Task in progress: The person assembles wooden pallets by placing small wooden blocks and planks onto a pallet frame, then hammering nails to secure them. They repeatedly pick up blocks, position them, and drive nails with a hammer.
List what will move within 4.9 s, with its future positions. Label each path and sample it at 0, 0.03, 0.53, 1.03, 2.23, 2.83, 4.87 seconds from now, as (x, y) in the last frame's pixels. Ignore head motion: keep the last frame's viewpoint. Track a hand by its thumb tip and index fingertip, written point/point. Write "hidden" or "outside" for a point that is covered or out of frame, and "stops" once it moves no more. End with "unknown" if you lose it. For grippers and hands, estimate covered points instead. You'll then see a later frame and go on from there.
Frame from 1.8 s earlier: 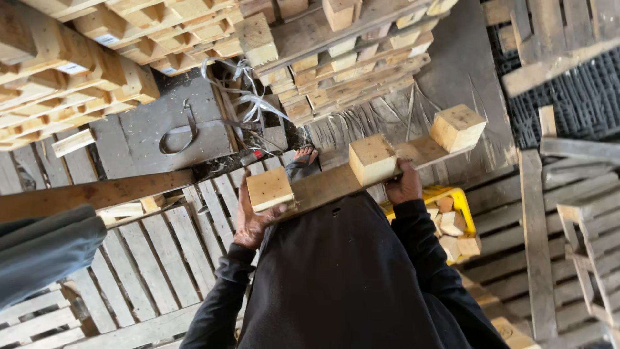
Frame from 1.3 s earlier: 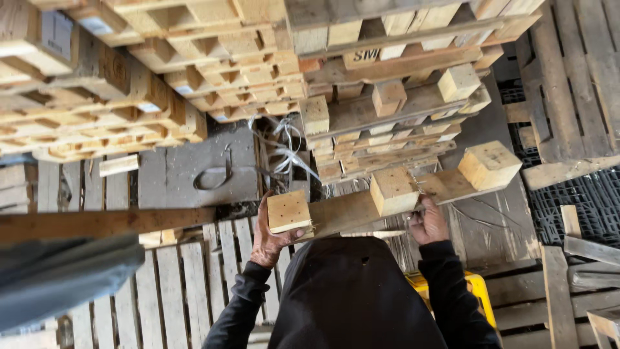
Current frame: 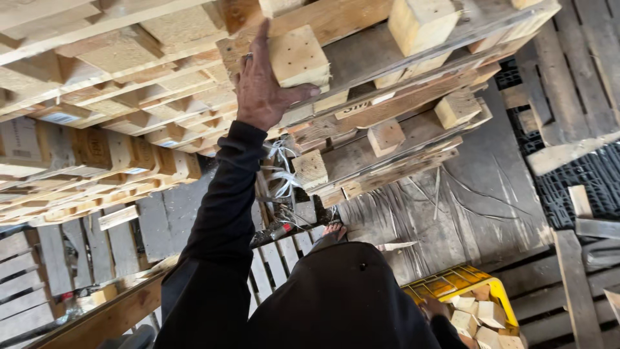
plank with three attached blocks: (415, 41) (416, 38) (454, 32) (427, 39) hidden hidden hidden
left hand: (320, 94)/(263, 24) (318, 93)/(268, 27) (358, 78)/(322, 12) (336, 85)/(292, 21) outside outside outside
right hand: (409, 291)/(415, 289) (411, 292)/(416, 292) (418, 248)/(413, 245) outside outside outside outside

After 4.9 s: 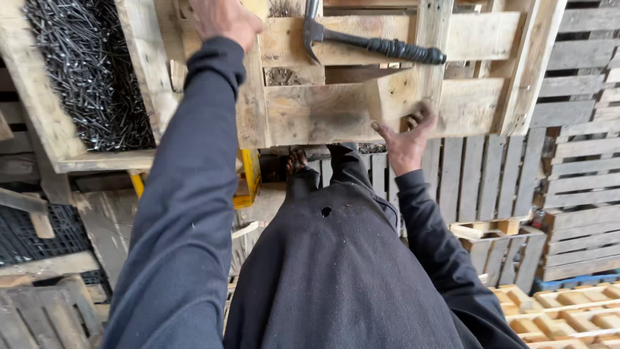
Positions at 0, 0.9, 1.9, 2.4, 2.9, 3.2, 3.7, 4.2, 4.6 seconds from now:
pale wooden block stamped SM: hidden (295, 96) (293, 100) (287, 105) (282, 93) (284, 104) (289, 101) (292, 116) (289, 111)
tan wooden block stamped SM: (392, 97) (354, 101) (384, 116) (391, 105) stops
left hand: (258, 17)/outside (297, 111)/(285, 66) (294, 114)/(281, 72) (303, 130)/(264, 82) (300, 123)/(277, 108) (281, 119)/(269, 97) (311, 153)/(309, 137) (280, 151)/(266, 134) (290, 148)/(249, 118)
right hand: (369, 120)/(415, 93) (363, 132)/(362, 77) (405, 128)/(386, 100) (400, 147)/(417, 103) (287, 82)/(283, 64) (307, 120)/(313, 105) (312, 120)/(314, 109) (298, 149)/(321, 93) (301, 138)/(309, 80)

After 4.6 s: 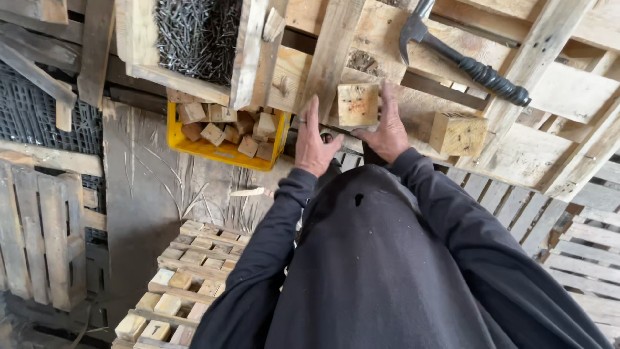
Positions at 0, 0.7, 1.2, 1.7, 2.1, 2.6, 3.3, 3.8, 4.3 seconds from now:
pale wooden block stamped SM: (357, 105) (348, 114) (349, 113) stops
tan wooden block stamped SM: (458, 134) (458, 134) (456, 137) (454, 139) (442, 148) (452, 153) stops
dark wooden block with nail holes: hidden hidden hidden hidden hidden hidden outside outside (566, 17)
left hand: (342, 139)/(318, 96) (329, 121)/(349, 86) (366, 136)/(324, 99) (375, 130)/(324, 92) (420, 161)/(412, 123) (432, 158)/(431, 133) outside outside outside
right hand: (355, 134)/(387, 82) (388, 158)/(389, 149) (430, 154)/(461, 132) (425, 157)/(477, 129) (412, 172)/(461, 144) (418, 177)/(465, 145) outside outside (613, 31)/(556, 11)

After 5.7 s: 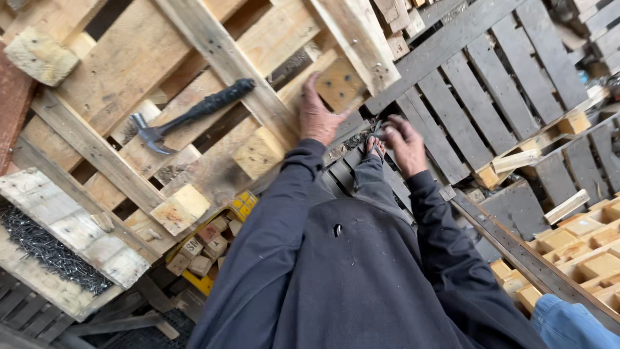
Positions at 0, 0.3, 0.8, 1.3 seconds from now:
dark wooden block with nail holes: (339, 83) (313, 84) (331, 95) (333, 102)
left hand: (357, 107)/(314, 63) (313, 112)/(290, 70) (345, 120)/(312, 77) (343, 118)/(297, 79)
right hand: (388, 126)/(388, 114) (379, 169)/(376, 160) (412, 147)/(411, 134) (353, 120)/(356, 90)

